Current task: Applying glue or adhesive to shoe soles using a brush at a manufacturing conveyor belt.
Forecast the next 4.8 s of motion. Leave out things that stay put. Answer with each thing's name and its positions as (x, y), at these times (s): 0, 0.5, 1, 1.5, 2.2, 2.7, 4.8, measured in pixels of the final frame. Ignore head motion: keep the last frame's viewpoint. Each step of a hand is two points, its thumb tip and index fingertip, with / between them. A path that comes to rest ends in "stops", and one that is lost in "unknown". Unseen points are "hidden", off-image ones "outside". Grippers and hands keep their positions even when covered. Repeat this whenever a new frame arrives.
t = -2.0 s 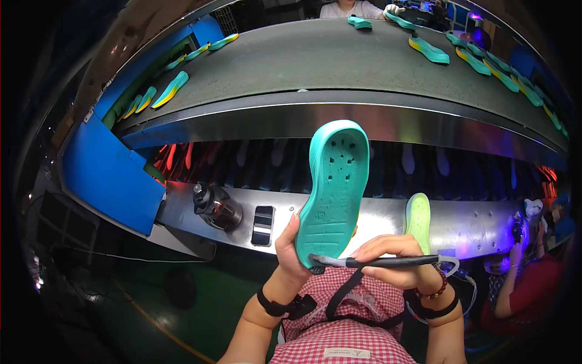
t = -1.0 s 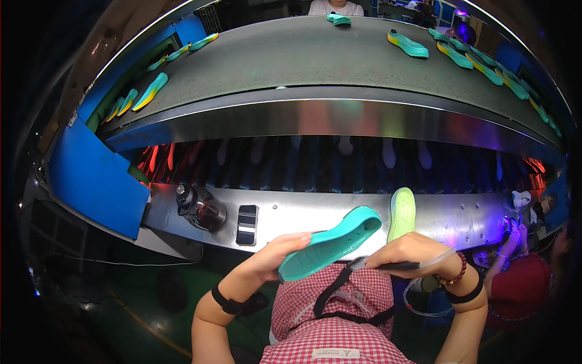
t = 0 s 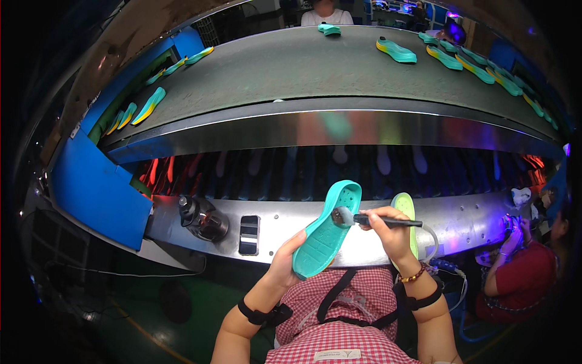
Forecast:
black glue brush with tube: (377, 220) (366, 265) (416, 234) (419, 229) (420, 225) (420, 225) (409, 219)
teal and yellow shoe sole: (326, 229) (324, 227) (166, 98) stops
teal and yellow shoe sole: (397, 51) (397, 51) (397, 51) (397, 51) (397, 51) hidden (306, 253)
left hand: (306, 231)/(326, 225) (303, 229)/(320, 221) (204, 99)/(223, 90) (289, 114)/(284, 104) (293, 118)/(287, 108) (292, 122)/(285, 111) (284, 250)/(309, 244)
right hand: (368, 219)/(364, 214) (367, 269)/(358, 264) (424, 232)/(419, 226) (427, 231)/(423, 230) (437, 184)/(429, 181) (412, 65)/(411, 53) (412, 219)/(408, 212)

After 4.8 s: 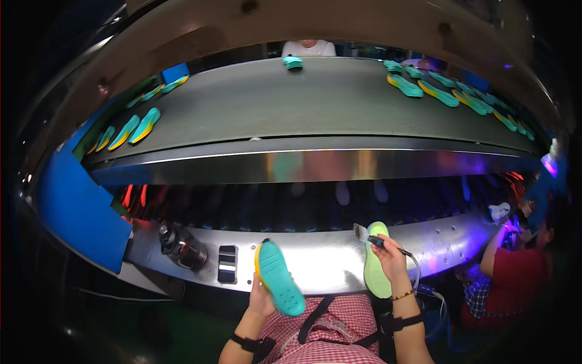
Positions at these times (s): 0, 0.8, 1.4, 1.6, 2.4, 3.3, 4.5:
black glue brush with tube: (382, 243) (331, 256) (330, 268) (342, 279) (344, 298) (355, 297) (350, 288)
teal and yellow shoe sole: (278, 278) (317, 273) (307, 274) (301, 272) (271, 257) (333, 263) (284, 267)
left hand: (257, 274)/(282, 269) (282, 261)/(312, 250) (271, 256)/(310, 249) (265, 253)/(307, 247) (221, 252)/(273, 233) (299, 269)/(323, 268) (255, 251)/(295, 245)
right hand: (386, 243)/(382, 236) (320, 261)/(317, 252) (324, 280)/(315, 270) (328, 294)/(317, 284) (340, 306)/(330, 297) (349, 310)/(335, 300) (346, 298)/(341, 286)

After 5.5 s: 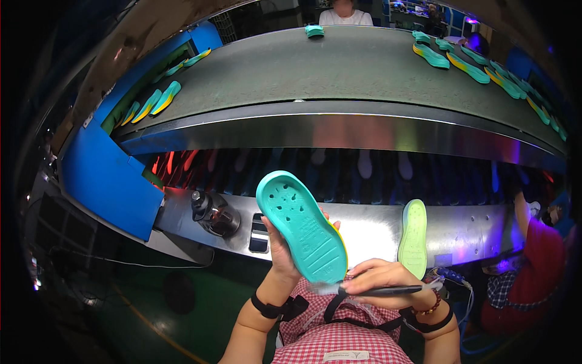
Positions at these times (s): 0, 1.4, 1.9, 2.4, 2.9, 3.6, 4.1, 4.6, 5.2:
black glue brush with tube: (368, 290) (377, 287) (394, 284) (399, 277) (368, 266) (362, 261) (430, 254) (437, 249) (429, 248)
teal and yellow shoe sole: (302, 227) (365, 241) (352, 263) (340, 254) (346, 235) (339, 241) (309, 201) (188, 78) (188, 78)
left hand: (258, 221)/(308, 202) (328, 235)/(355, 233) (336, 256)/(351, 254) (322, 251)/(336, 244) (320, 238)/(342, 228) (320, 239)/(339, 233) (271, 202)/(303, 188) (303, 107)/(299, 97) (310, 117)/(306, 107)
right hand: (363, 298)/(354, 286) (372, 297)/(361, 290) (392, 287)/(373, 285) (390, 287)/(379, 276) (359, 268)/(354, 258) (354, 263)/(355, 251) (455, 243)/(435, 249) (450, 246)/(440, 245) (437, 250)/(430, 248)

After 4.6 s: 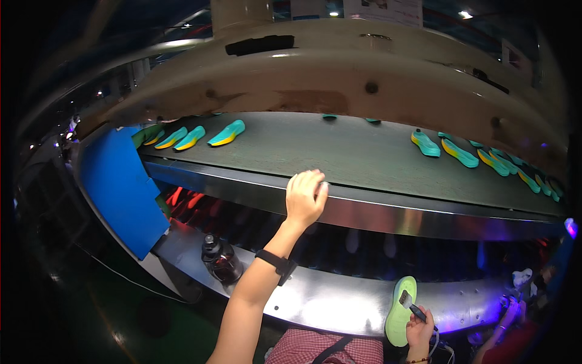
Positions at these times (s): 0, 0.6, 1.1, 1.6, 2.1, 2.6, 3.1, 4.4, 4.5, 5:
black glue brush with tube: (417, 311) (411, 313) (403, 314) (406, 313) (406, 313) (406, 313) (406, 313) (418, 302) (416, 298) (377, 305)
teal and yellow shoe sole: (426, 143) (426, 143) (426, 143) hidden hidden hidden (390, 185) (319, 307) (326, 307) (346, 317)
left hand: (320, 185)/(317, 176) (323, 194)/(321, 184) (319, 196)/(317, 186) (319, 198)/(316, 187) (320, 201)/(317, 191) (320, 203)/(317, 192) (333, 211)/(330, 201) (305, 301)/(325, 300) (304, 293)/(335, 297) (322, 296)/(357, 297)
right hand: (431, 309)/(421, 309) (419, 315)/(413, 314) (409, 317)/(394, 314) (449, 164)/(453, 156) (437, 182)/(441, 174) (443, 180)/(447, 172) (396, 219)/(401, 207) (416, 297)/(415, 295) (419, 298)/(418, 293) (374, 305)/(371, 298)

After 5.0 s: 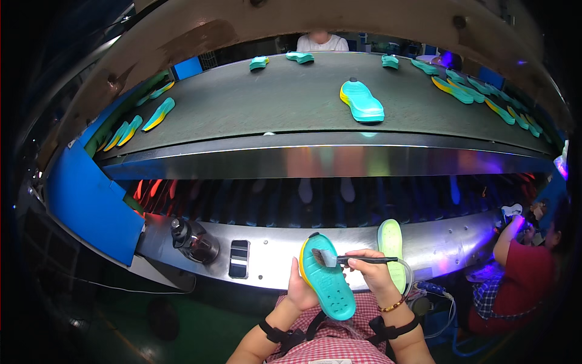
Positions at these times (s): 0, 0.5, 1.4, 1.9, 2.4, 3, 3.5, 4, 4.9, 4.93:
black glue brush with tube: (356, 259) (335, 261) (352, 297) (358, 293) (364, 295) (376, 311) (379, 302) (390, 308) (371, 295) (368, 301)
teal and yellow shoe sole: (326, 277) (327, 270) (308, 267) (293, 256) (318, 239) (353, 272) (339, 278) (301, 268) (308, 268) (307, 266)
left hand: (296, 259)/(333, 253) (294, 257)/(322, 248) (274, 250)/(318, 242) (244, 251)/(297, 233) (288, 260)/(320, 247) (323, 271)/(341, 273) (310, 276)/(331, 274) (265, 249)/(307, 245) (266, 256)/(311, 238) (266, 255)/(310, 238)
right hand: (352, 261)/(347, 253) (328, 266)/(325, 256) (344, 303)/(334, 292) (355, 305)/(348, 294) (354, 303)/(346, 292) (369, 318)/(355, 312) (379, 311)/(367, 306) (377, 314)/(371, 303) (362, 310)/(356, 299) (364, 304)/(359, 293)

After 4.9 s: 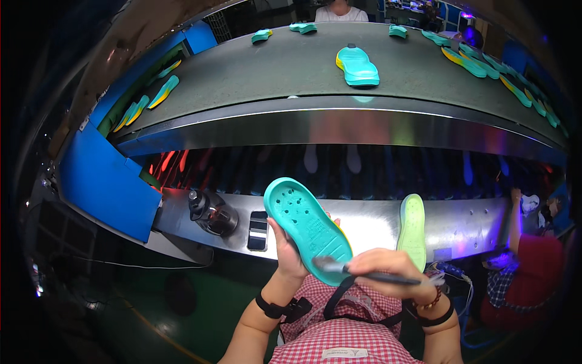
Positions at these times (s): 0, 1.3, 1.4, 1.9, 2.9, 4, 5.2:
black glue brush with tube: (368, 273) (380, 283) (383, 296) (395, 283) (386, 239) (381, 218) (369, 235)
teal and yellow shoe sole: (308, 231) (331, 201) (347, 210) (364, 252) (363, 229) (358, 223) (351, 225)
left hand: (264, 218)/(311, 201) (294, 217)/(332, 203) (308, 218)/(345, 211) (352, 245)/(363, 243) (352, 232)/(358, 222) (348, 230)/(352, 218) (338, 226)/(352, 219)
right hand: (363, 276)/(358, 263) (367, 293)/(361, 282) (374, 305)/(364, 295) (401, 283)/(381, 283) (371, 248)/(369, 245) (371, 222)/(369, 229) (363, 242)/(365, 226)

